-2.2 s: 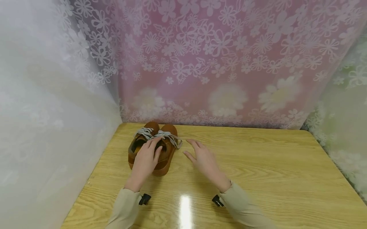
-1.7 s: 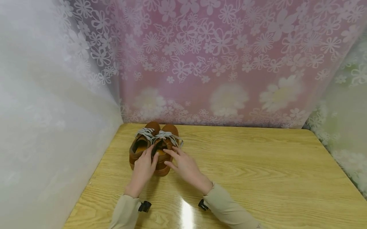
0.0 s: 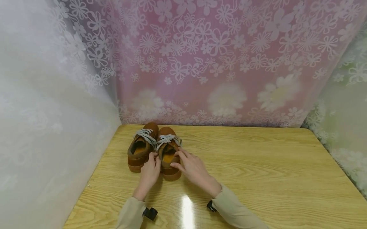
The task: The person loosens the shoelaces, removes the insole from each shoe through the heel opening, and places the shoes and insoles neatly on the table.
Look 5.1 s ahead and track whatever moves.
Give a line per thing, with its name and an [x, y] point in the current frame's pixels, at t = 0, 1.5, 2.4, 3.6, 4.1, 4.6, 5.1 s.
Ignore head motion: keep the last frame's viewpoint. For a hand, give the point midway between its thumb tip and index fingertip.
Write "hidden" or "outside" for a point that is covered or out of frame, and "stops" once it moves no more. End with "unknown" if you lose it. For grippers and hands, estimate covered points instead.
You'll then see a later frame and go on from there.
brown suede shoe with grey laces: [169, 153] [178, 153] [183, 155] [190, 160] [194, 160] [195, 162] [200, 163]
left hand: [163, 156] [171, 141] [178, 146] [188, 153] [186, 154] [189, 156] [194, 159]
right hand: [176, 160] [189, 160] [194, 157] [207, 157] [209, 158] [209, 157] [214, 157]

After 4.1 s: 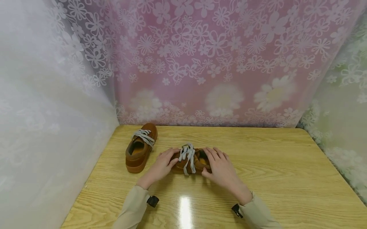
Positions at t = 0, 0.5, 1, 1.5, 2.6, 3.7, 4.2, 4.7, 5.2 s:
brown suede shoe with grey laces: [192, 160] [193, 161] [197, 162] [200, 163] stops
left hand: [184, 154] [187, 156] [192, 159] [196, 159] [204, 157] stops
right hand: [207, 158] [206, 157] [212, 157] [216, 157] [215, 155] [209, 157] [212, 151] [217, 148] [218, 151]

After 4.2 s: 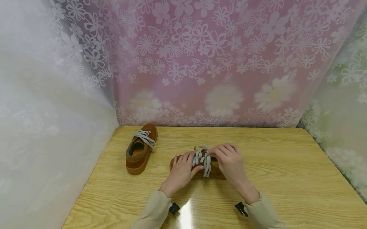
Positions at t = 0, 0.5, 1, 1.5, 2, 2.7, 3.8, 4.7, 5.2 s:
right hand: [213, 152] [217, 149] [218, 151] [212, 155] [214, 154] [223, 152] [215, 152] [221, 152] [213, 155]

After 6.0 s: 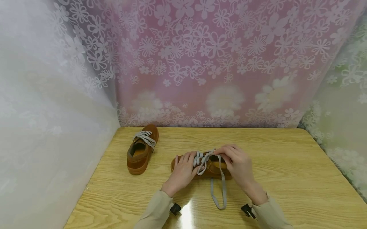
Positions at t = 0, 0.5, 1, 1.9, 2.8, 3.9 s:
right hand: [221, 152] [220, 153] [212, 155] [214, 157] [211, 148] [228, 123]

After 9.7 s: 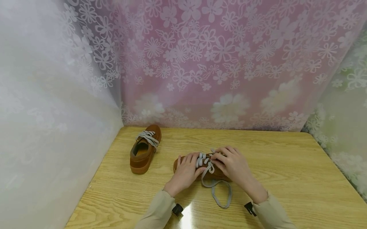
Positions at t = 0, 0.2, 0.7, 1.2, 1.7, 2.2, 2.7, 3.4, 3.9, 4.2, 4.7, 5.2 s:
right hand: [216, 160] [215, 156] [214, 162] [215, 160] [215, 152] [218, 156] [216, 163] [215, 165] [214, 167] [218, 145] [220, 145] [212, 161]

